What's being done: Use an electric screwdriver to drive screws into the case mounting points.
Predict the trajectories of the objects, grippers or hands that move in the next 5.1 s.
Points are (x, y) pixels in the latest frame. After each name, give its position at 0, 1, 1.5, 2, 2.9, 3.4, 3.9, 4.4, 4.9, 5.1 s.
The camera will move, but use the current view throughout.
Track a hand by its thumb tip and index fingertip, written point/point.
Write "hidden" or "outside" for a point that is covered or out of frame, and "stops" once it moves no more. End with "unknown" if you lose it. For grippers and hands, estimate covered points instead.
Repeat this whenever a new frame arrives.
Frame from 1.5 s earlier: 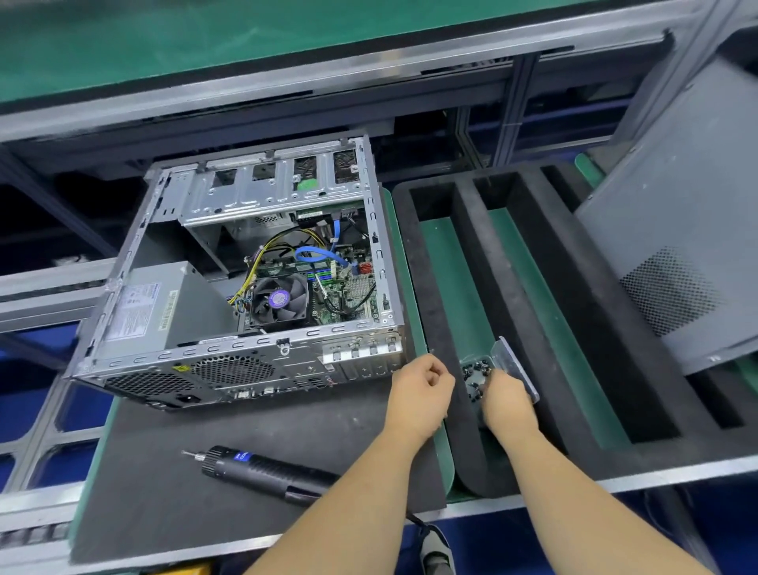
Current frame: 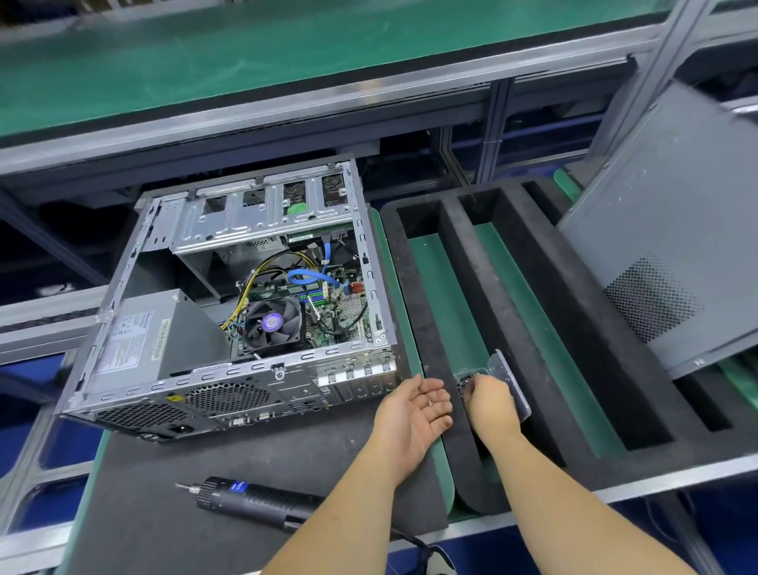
black electric screwdriver: (275, 506) (275, 506) (275, 506) (275, 506) (275, 506) (275, 506) (275, 506) (275, 506) (283, 495) (336, 489)
left hand: (423, 381)/(444, 391) (416, 379)/(443, 392) (416, 378)/(443, 391) (416, 376)/(445, 388) (424, 382)/(442, 394) (424, 381)/(442, 394) (423, 382)/(445, 391) (367, 408)/(387, 398) (171, 469)/(176, 449) (208, 442)/(222, 423)
right hand: (471, 392)/(470, 398) (464, 392)/(463, 398) (474, 400)/(464, 403) (447, 378)/(445, 381) (495, 412)/(483, 389) (488, 402)/(480, 402) (479, 389)/(484, 404) (421, 384)/(411, 403) (248, 522)/(267, 477) (304, 515)/(315, 485)

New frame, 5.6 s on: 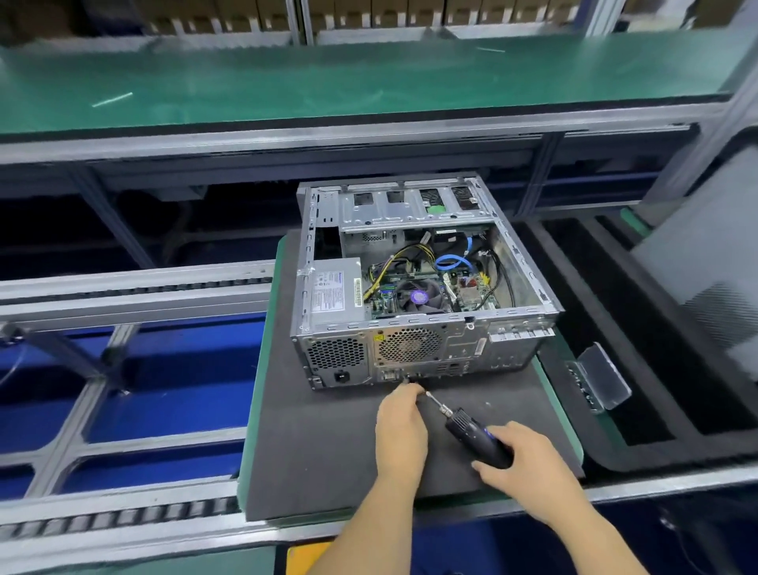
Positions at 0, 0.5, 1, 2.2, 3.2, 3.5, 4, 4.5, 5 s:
black electric screwdriver: (500, 455) (482, 436) (459, 430) (460, 430) (420, 466) (409, 462) (396, 463) (388, 467) (386, 468)
small silver screw: hidden (360, 374) (373, 382) (371, 374) (361, 356) (368, 343) (367, 334) stops
left hand: (406, 406)/(421, 393) (360, 379)/(362, 379) (380, 387)/(383, 380) (384, 371)/(384, 366) (363, 352)/(380, 353) (372, 346)/(387, 345) (371, 344)/(386, 345) (324, 298)/(334, 302) (367, 283)/(355, 262)
right hand: (472, 473)/(475, 454) (453, 447)/(462, 429) (428, 445)/(438, 422) (424, 436)/(432, 425) (381, 494)/(385, 421) (369, 489)/(379, 408) (353, 483)/(373, 400) (345, 497)/(362, 410) (338, 494)/(367, 397)

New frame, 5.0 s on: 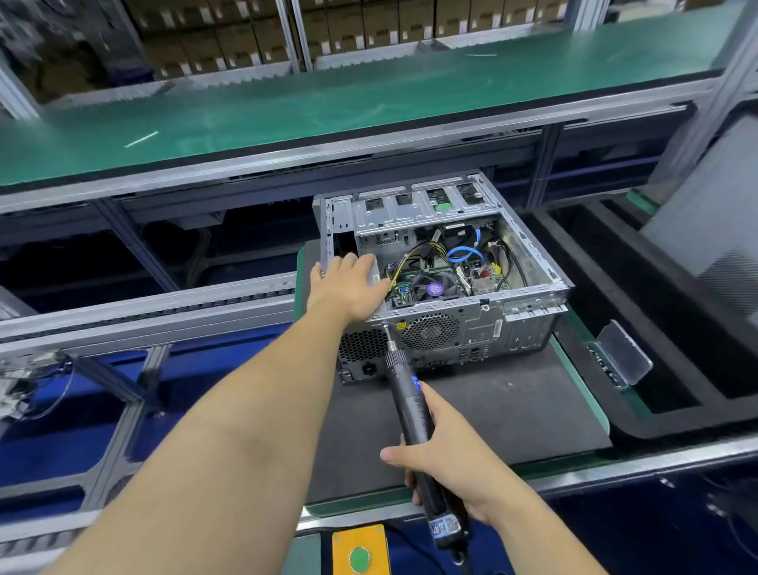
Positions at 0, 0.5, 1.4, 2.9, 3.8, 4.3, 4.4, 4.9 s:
black electric screwdriver: (418, 436) (417, 441) (417, 437) (417, 435) (519, 439) (516, 438) (510, 437) (470, 444)
small silver screw: hidden hidden hidden hidden (427, 392) (432, 389) (412, 371) (390, 374)
left hand: (384, 278)/(371, 262) (386, 281)/(372, 258) (385, 281)/(371, 260) (391, 282)/(374, 261) (423, 396)/(426, 392) (431, 386)/(433, 389) (409, 372)/(413, 372) (390, 373)/(397, 374)
right hand: (378, 462)/(395, 379) (377, 458)/(393, 383) (372, 451)/(387, 390) (380, 441)/(389, 383) (497, 447)/(503, 433) (495, 449)/(500, 432) (487, 450)/(487, 427) (453, 460)/(449, 435)

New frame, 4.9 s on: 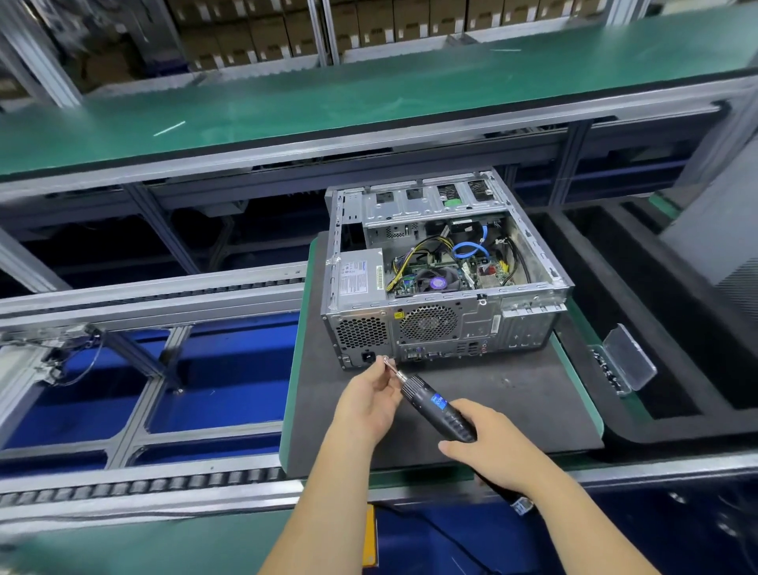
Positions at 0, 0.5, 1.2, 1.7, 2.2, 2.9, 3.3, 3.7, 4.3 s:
black electric screwdriver: (458, 433) (446, 444) (418, 457) (418, 449) (412, 443) (409, 443) (464, 447) (488, 444) (452, 447)
small silver screw: (387, 362) (369, 363) (381, 371) (390, 367) (390, 363) (390, 364) hidden hidden hidden
small silver screw: (423, 400) (423, 400) (423, 400) (423, 400) (423, 400) (423, 400) (423, 400) (428, 400) (373, 378)
left hand: (388, 361)/(393, 362) (371, 365)/(377, 367) (384, 370)/(392, 373) (341, 347)/(352, 357) (335, 295)/(321, 294) (348, 301)/(329, 291) (382, 377)/(388, 383) (427, 396)/(427, 401) (372, 382)/(374, 377)
right hand: (440, 447)/(439, 423) (424, 454)/(424, 437) (380, 487)/(394, 433) (388, 469)/(404, 432) (388, 465)/(405, 432) (388, 460)/(402, 430) (443, 443)/(445, 426) (465, 443)/(468, 433) (432, 457)/(424, 426)

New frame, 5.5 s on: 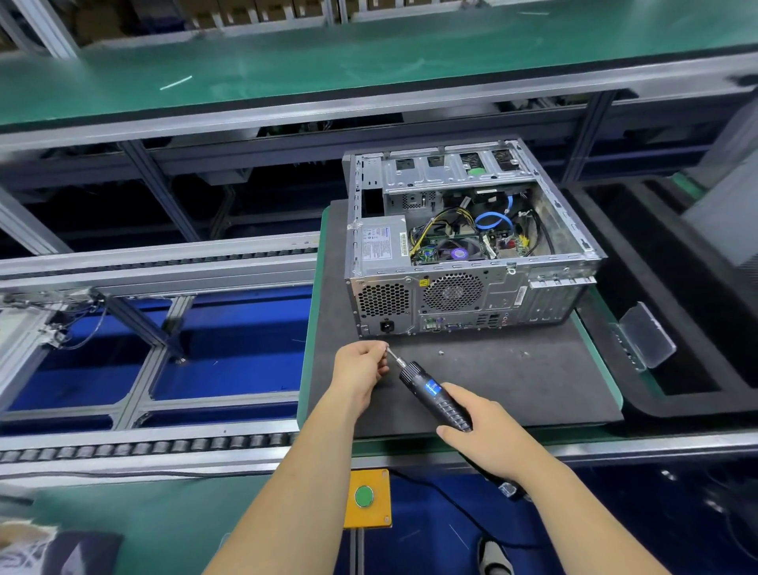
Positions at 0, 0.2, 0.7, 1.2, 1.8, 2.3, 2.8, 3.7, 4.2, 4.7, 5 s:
black electric screwdriver: (455, 418) (453, 420) (449, 422) (398, 413) (389, 411) (383, 414) (377, 414) (380, 406) (389, 414) (488, 420) (506, 418)
small silver screw: (386, 346) (385, 348) (385, 348) (366, 337) (367, 332) (365, 330) (365, 329) (361, 325) (369, 330) stops
left hand: (381, 348)/(389, 351) (380, 349)/(387, 353) (384, 345)/(388, 348) (368, 339)/(382, 342) (368, 337)/(383, 340) (356, 338)/(383, 343) (352, 349)/(384, 351) (354, 351)/(363, 310) (356, 366)/(361, 324) (431, 362)/(425, 348) (437, 350)/(438, 351)
right hand: (438, 429)/(431, 395) (437, 432)/(430, 401) (432, 432)/(424, 393) (371, 441)/(382, 386) (362, 434)/(374, 386) (353, 436)/(366, 387) (349, 426)/(364, 377) (345, 421)/(366, 371) (366, 432)/(372, 381) (470, 421)/(471, 392) (489, 425)/(484, 393)

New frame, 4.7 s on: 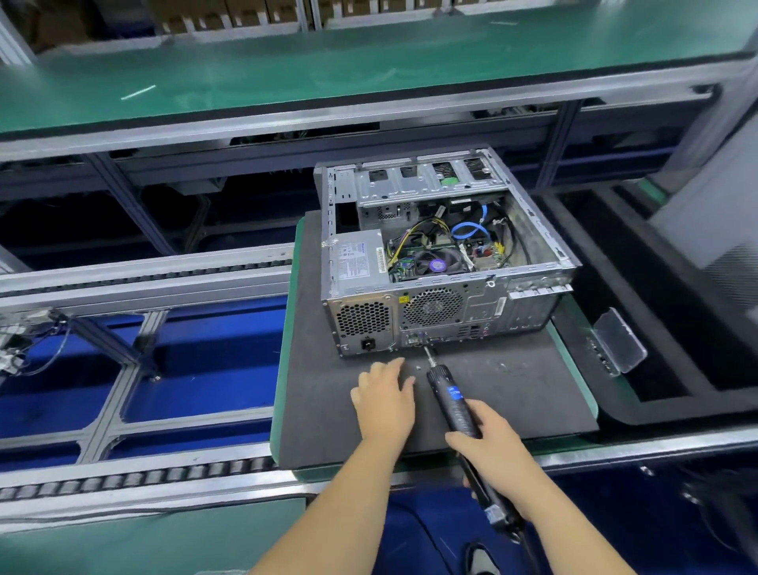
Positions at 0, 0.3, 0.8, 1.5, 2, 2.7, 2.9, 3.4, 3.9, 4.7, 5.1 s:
black electric screwdriver: (468, 436) (485, 434) (481, 427) (455, 423) (431, 423) (426, 434) (423, 434) (416, 438) (407, 433) (386, 410) (377, 413)
small silver screw: (417, 368) (419, 363) (411, 345) (383, 346) (365, 342) (359, 348) (359, 349) (353, 350) (350, 344) (339, 306) (336, 306)
left hand: (409, 377)/(404, 362) (416, 364)/(417, 365) (406, 350)/(412, 352) (381, 346)/(387, 348) (364, 342)/(373, 342) (357, 346)/(367, 348) (358, 347)/(365, 349) (356, 347)/(360, 350) (353, 340)/(359, 344) (353, 276)/(342, 293) (355, 279)/(343, 296)
right hand: (449, 439)/(450, 408) (468, 442)/(463, 408) (460, 438)/(451, 403) (438, 434)/(420, 395) (409, 433)/(398, 392) (399, 437)/(403, 389) (399, 440)/(391, 394) (390, 442)/(385, 397) (380, 438)/(378, 393) (348, 429)/(368, 360) (342, 428)/(354, 375)

